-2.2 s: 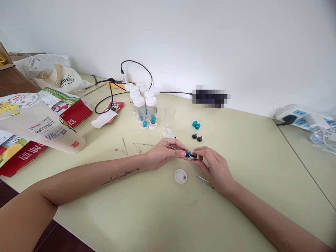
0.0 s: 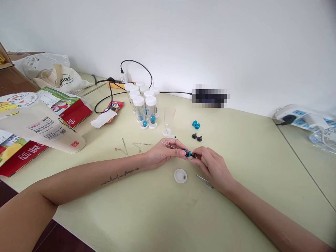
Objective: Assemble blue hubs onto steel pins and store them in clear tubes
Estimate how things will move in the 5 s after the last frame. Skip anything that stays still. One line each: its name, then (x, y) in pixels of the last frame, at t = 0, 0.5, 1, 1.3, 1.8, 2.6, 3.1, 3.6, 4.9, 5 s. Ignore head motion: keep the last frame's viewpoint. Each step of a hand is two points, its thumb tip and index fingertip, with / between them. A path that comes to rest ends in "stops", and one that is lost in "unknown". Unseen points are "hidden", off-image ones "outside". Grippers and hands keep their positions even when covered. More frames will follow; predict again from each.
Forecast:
right hand: (194, 158)/(193, 158) (195, 158)/(194, 156) (195, 158)/(196, 163) (194, 158)/(194, 158) (196, 159)/(196, 162) (206, 158)/(194, 150) (206, 157)/(193, 151) (207, 158)/(194, 154) (206, 159)/(193, 153) (206, 158)/(194, 151)

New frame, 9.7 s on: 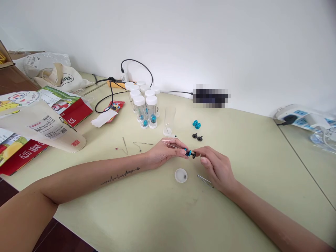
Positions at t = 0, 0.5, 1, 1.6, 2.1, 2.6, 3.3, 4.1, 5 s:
right hand: (203, 157)/(194, 155) (195, 157)/(192, 154) (196, 157)/(193, 155) (196, 157)/(194, 155) (195, 158)/(194, 160) (196, 159)/(195, 162) stops

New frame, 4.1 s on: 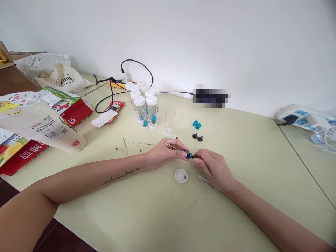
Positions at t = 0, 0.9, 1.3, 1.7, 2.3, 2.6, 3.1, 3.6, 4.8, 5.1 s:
right hand: (196, 158)/(196, 162) (197, 158)/(197, 163) (195, 158)/(195, 160) (196, 158)/(194, 159) (195, 159)/(194, 157) (197, 158)/(194, 156) (201, 157)/(195, 153) (204, 158)/(193, 154) (208, 158)/(195, 154) (209, 158)/(195, 153)

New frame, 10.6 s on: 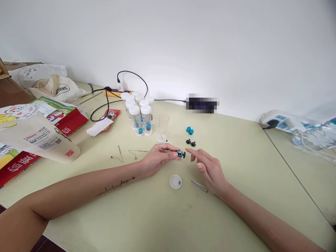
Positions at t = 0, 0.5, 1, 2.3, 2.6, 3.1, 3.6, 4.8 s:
bent steel pin with blue hub and black wheel: (180, 154) (179, 153) (184, 162) (181, 143) (203, 131) (200, 125) (183, 131) (167, 145)
open clear tube with white base: (163, 130) (163, 130) (163, 130) (163, 130) (163, 130) (166, 134) (163, 141) (168, 146)
left hand: (178, 154)/(178, 151) (177, 154)/(178, 150) (184, 166)/(184, 160) (175, 143)/(180, 147) (162, 133)/(158, 121) (167, 134)/(167, 124) (170, 146)/(168, 133) (173, 152)/(167, 138)
right hand: (199, 164)/(185, 154) (199, 164)/(185, 150) (188, 167)/(188, 168) (202, 133)/(194, 142) (224, 120)/(213, 128) (231, 113)/(219, 116) (212, 129)/(199, 123) (205, 156)/(179, 147)

